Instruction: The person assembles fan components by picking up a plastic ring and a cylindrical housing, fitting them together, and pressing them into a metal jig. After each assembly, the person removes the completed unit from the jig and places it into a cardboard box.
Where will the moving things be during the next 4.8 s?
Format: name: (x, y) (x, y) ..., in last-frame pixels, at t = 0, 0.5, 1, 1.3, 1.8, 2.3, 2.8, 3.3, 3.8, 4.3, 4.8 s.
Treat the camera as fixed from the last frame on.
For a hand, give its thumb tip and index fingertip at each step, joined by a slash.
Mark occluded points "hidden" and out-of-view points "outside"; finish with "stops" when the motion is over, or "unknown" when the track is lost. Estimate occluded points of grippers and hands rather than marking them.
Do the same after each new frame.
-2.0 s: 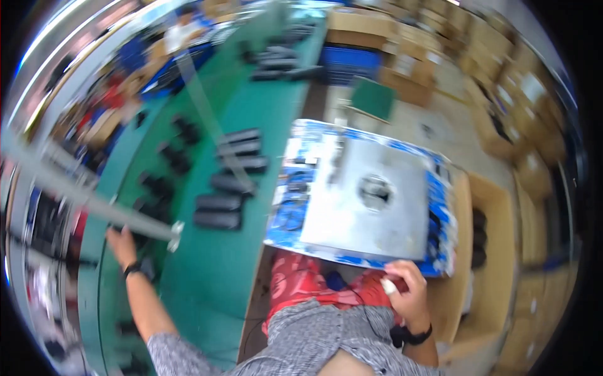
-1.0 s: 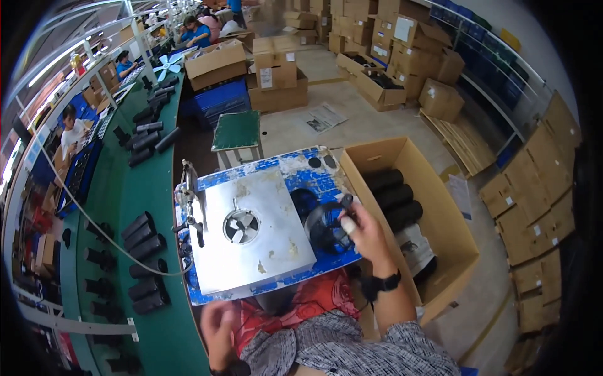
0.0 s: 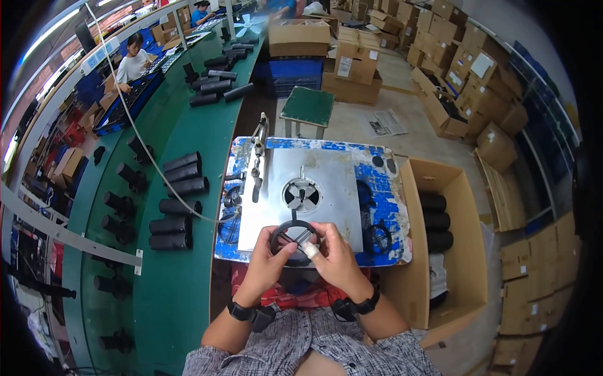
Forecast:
black plastic ring: (295, 243) (303, 192) (300, 192) (300, 193) (305, 193) (302, 192) stops
black cylindrical housing: (171, 242) (171, 242) (171, 242) (171, 242) (171, 242) (171, 242) (171, 242) (171, 242) (171, 242) (172, 249) (288, 245)
left hand: (294, 244)/(286, 231) (297, 197)/(287, 187) (289, 197)/(282, 186) (229, 186)/(223, 178) (214, 163)/(229, 177) (296, 210)/(301, 199) (301, 211)/(304, 201) (298, 209)/(295, 205) (206, 239)/(202, 227) (167, 258)/(166, 242) (262, 260)/(264, 245)
right hand: (307, 247)/(314, 225) (307, 201)/(319, 185) (306, 203)/(318, 177) (298, 213)/(314, 174) (298, 209)/(314, 174) (310, 190)/(313, 174) (315, 191)/(317, 176) (316, 186)/(313, 176) (344, 200)/(348, 196) (341, 231)/(344, 229) (280, 264)/(284, 227)

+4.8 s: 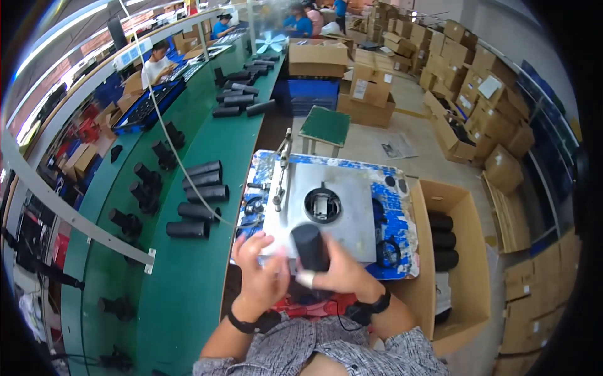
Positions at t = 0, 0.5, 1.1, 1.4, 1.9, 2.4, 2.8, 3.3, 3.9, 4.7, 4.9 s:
black plastic ring: (322, 205) (322, 205) (322, 205) (322, 205) (322, 205) (291, 226) (168, 291) (125, 322) (124, 315) (124, 295) (124, 295)
black plastic ring: (387, 253) (387, 253) (387, 253) (387, 253) (387, 253) (387, 253) (387, 253) (387, 253) (394, 249) (313, 272) (309, 270)
black cylindrical housing: (310, 250) (331, 187) (325, 191) (328, 191) (320, 192) (326, 247) (143, 301) (109, 317) (110, 310) (111, 292) (111, 292)
left hand: (284, 263)/(290, 247) (302, 261)/(303, 239) (301, 259)/(303, 244) (258, 194)/(259, 187) (249, 185)/(244, 176) (253, 294)/(229, 273) (174, 304)/(143, 294) (99, 307)/(89, 309) (231, 288)/(230, 280) (315, 277)/(314, 263) (310, 271)/(306, 260)
right hand: (301, 267)/(306, 234) (326, 192)/(338, 176) (318, 208)/(329, 182) (320, 205)/(334, 184) (319, 207)/(328, 187) (320, 253)/(326, 203) (320, 293)/(319, 277) (395, 265)/(396, 258) (403, 254)/(409, 251) (333, 272)/(333, 258) (326, 269)/(329, 254)

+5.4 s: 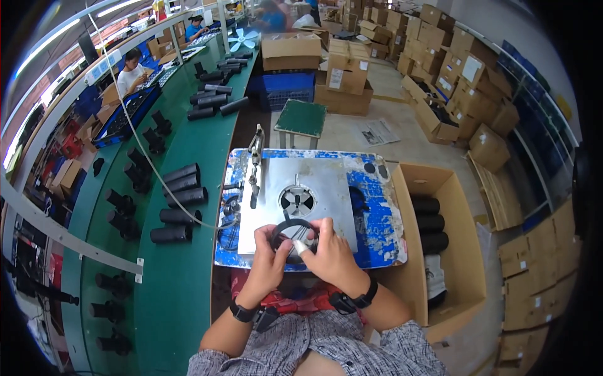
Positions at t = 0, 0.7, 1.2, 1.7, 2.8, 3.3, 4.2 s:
black plastic ring: (295, 241) (297, 197) (296, 198) hidden (296, 197) stops
black cylindrical housing: (171, 235) (171, 235) (171, 235) (171, 235) (171, 235) (171, 235) (190, 262)
left hand: (288, 243)/(278, 231) (289, 196)/(281, 187) (238, 197)/(234, 189) (215, 171)/(231, 184) (293, 215)/(297, 203) (289, 214)/(286, 211) (182, 263)/(186, 251)
right hand: (301, 245)/(315, 225) (306, 200)/(314, 181) (296, 214)/(309, 181) unknown

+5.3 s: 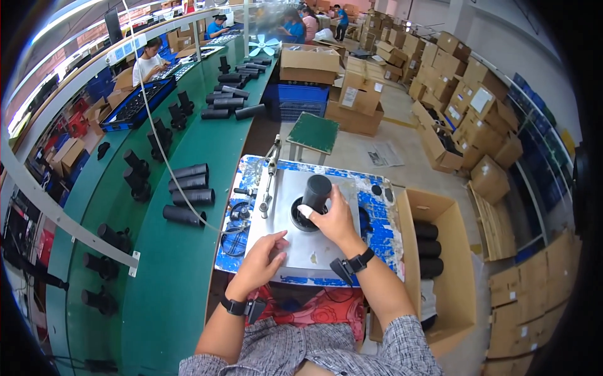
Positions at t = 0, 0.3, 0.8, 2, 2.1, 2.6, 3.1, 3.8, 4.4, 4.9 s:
black plastic ring: (306, 215) (306, 215) (306, 215) (142, 296) (131, 301) (103, 312) (105, 309) (110, 302) stops
black plastic ring: (364, 222) (364, 222) (364, 222) (364, 222) (364, 222) (364, 222) (370, 219) (316, 289) (305, 265) (311, 214)
black cylindrical housing: (315, 195) (311, 198) (314, 199) (175, 308) (121, 303) (86, 306) (89, 304) (96, 298) stops
left hand: (283, 255)/(285, 232) (283, 255)/(287, 234) (242, 190)/(245, 185) (195, 301)/(167, 289) (135, 296)/(114, 294) (82, 290)/(72, 301) (165, 293)/(147, 285) (312, 288)/(322, 278) (300, 267)/(293, 250) (302, 214)/(295, 203)
right hand: (307, 207)/(326, 184) (304, 213)/(322, 192) (304, 211)/(321, 190) (253, 314)/(244, 284) (285, 308)/(281, 283) (388, 246)/(391, 240) (378, 219)/(382, 222) (333, 268)/(330, 256) (315, 269)/(324, 249) (312, 220)/(328, 206)

